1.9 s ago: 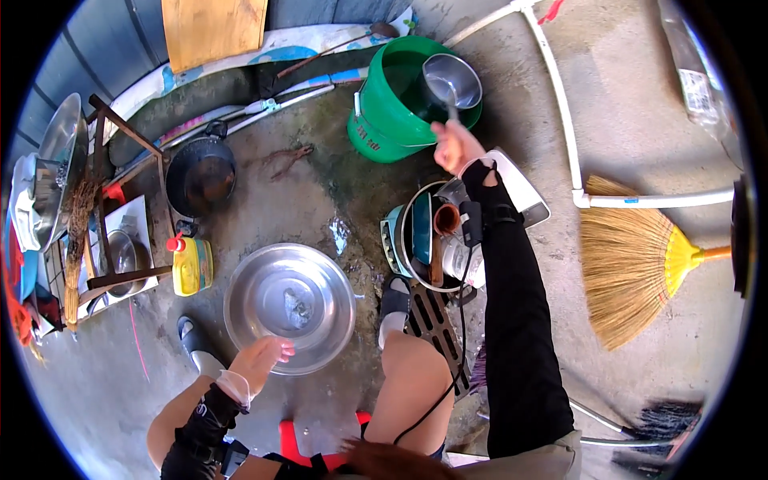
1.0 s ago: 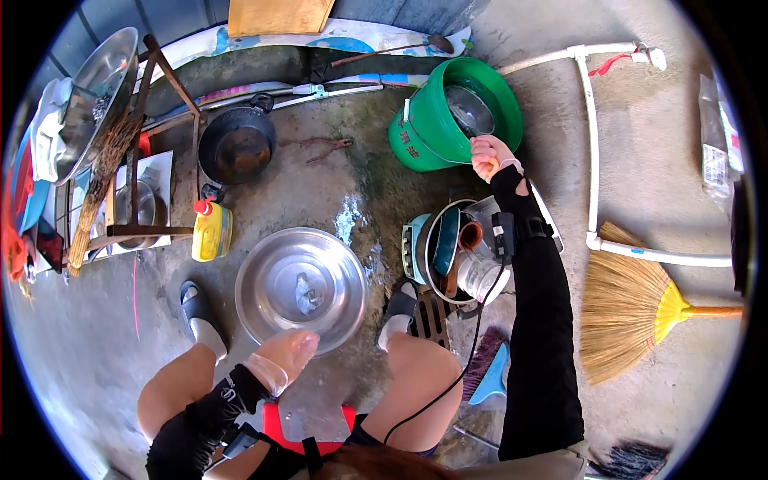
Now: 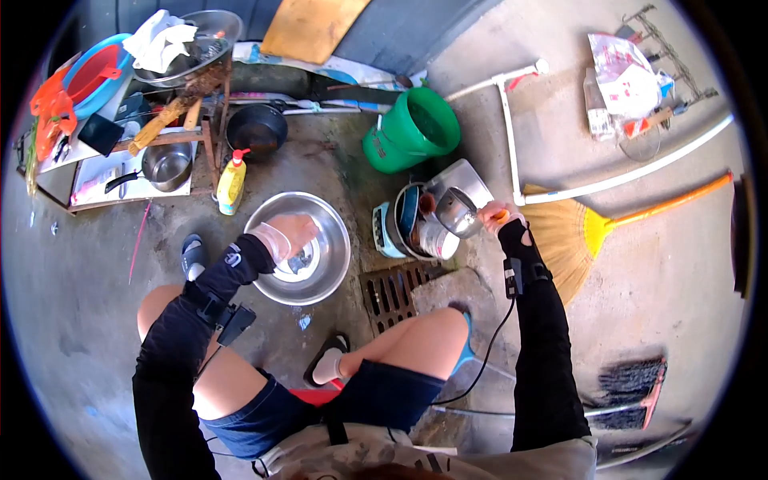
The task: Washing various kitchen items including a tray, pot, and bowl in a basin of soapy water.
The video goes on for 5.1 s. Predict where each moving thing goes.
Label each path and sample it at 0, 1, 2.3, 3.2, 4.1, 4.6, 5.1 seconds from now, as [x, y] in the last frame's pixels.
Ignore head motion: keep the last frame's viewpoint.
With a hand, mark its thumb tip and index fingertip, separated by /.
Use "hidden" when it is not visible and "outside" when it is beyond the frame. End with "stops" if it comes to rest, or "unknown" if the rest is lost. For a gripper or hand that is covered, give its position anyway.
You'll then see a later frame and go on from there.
steel water dipper with orange handle: [460, 212] [485, 254] [479, 178] [410, 115] [463, 175] [444, 244] [471, 226]
left hand: [315, 224]/[309, 226] [323, 236]/[315, 238] [319, 240]/[310, 243] [308, 240]/[302, 240] [316, 238]/[304, 240] [314, 231]/[301, 232] [317, 236]/[304, 237]
right hand: [499, 196]/[495, 199] [500, 247]/[498, 249] [479, 215]/[486, 213] [417, 121]/[423, 122] [505, 166]/[492, 165] [479, 229]/[470, 235] [486, 222]/[490, 224]

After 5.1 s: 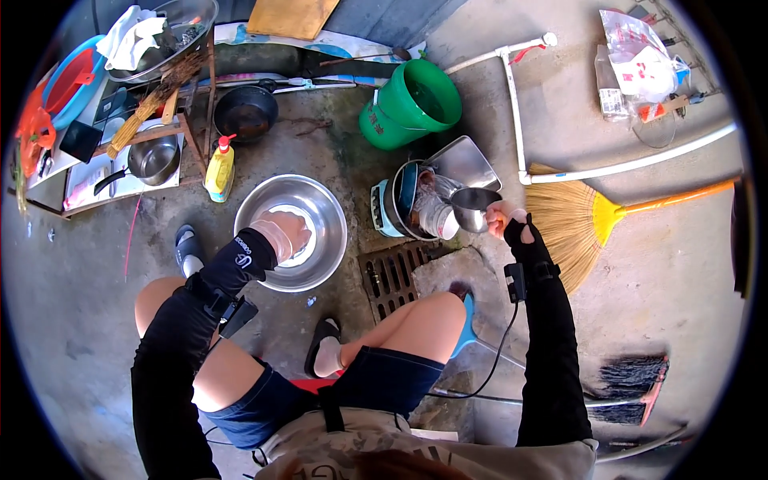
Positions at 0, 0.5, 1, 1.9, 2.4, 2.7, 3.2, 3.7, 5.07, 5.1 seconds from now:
steel water dipper with orange handle: [475, 209] [515, 210] [509, 132] [422, 94] [476, 101] [490, 187] [498, 237] [511, 197] [471, 92] [467, 89]
right hand: [491, 205]/[495, 207] [503, 234]/[505, 238] [515, 186]/[518, 181] [434, 99]/[439, 103] [511, 106]/[515, 111] [537, 175]/[544, 181] [519, 216]/[526, 220] [529, 179]/[531, 186] [475, 139]/[480, 139] [476, 130]/[480, 130]

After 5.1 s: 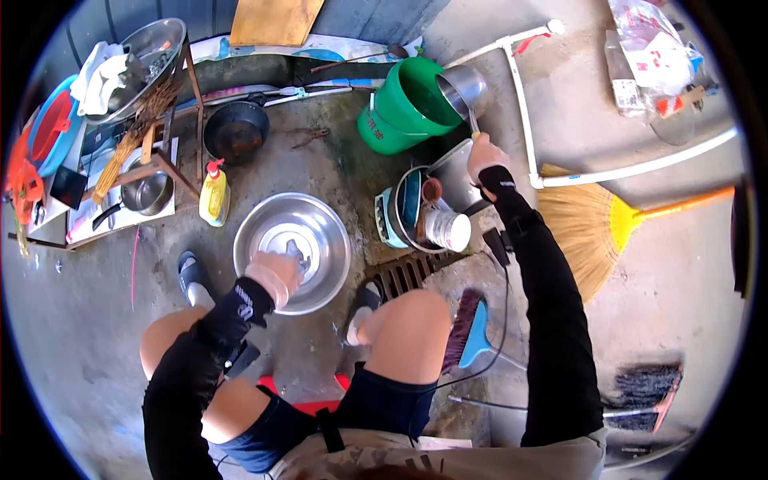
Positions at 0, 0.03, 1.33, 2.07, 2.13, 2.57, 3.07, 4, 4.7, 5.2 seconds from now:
steel water dipper with orange handle: [463, 92] [459, 89] [453, 93] [493, 267] [500, 267] [501, 223] [462, 189] [448, 107] [424, 88] [471, 148]
right hand: [472, 145]/[477, 144] [472, 134]/[477, 134] [495, 103]/[488, 107] [520, 261]/[525, 261] [522, 262]/[527, 263] [523, 233]/[516, 237] [472, 228]/[476, 224] [454, 133]/[462, 132] [437, 96]/[439, 99] [519, 149]/[506, 152]

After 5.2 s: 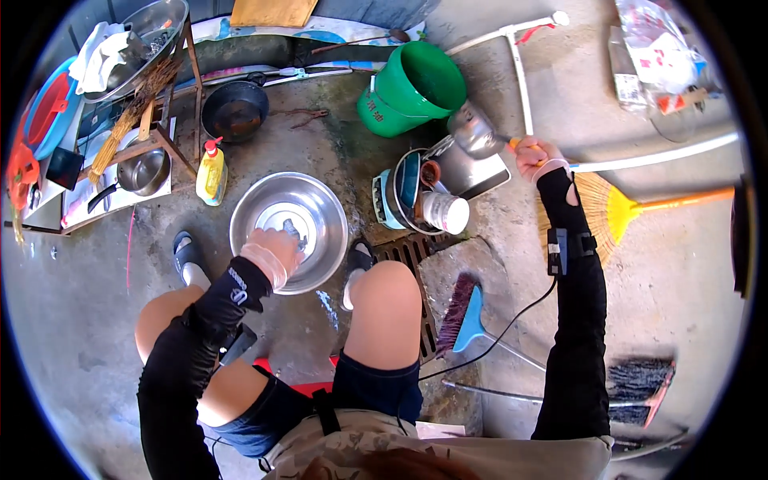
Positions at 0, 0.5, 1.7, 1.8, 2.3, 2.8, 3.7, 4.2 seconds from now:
steel water dipper with orange handle: [478, 132] [477, 244] [519, 227] [507, 230] [458, 204] [487, 154] [417, 88] [417, 72]
left hand: [300, 252]/[289, 247] [285, 247]/[272, 242] [300, 247]/[288, 242] [298, 249]/[286, 244] [294, 252]/[283, 246] [296, 243]/[285, 238] [279, 236]/[268, 235] [285, 236]/[274, 237]
right hand: [525, 135]/[512, 137] [513, 234]/[513, 236] [554, 220]/[546, 224] [549, 224]/[540, 227] [485, 206]/[483, 212] [494, 198]/[507, 181] [433, 96]/[437, 98] [437, 83]/[435, 83]

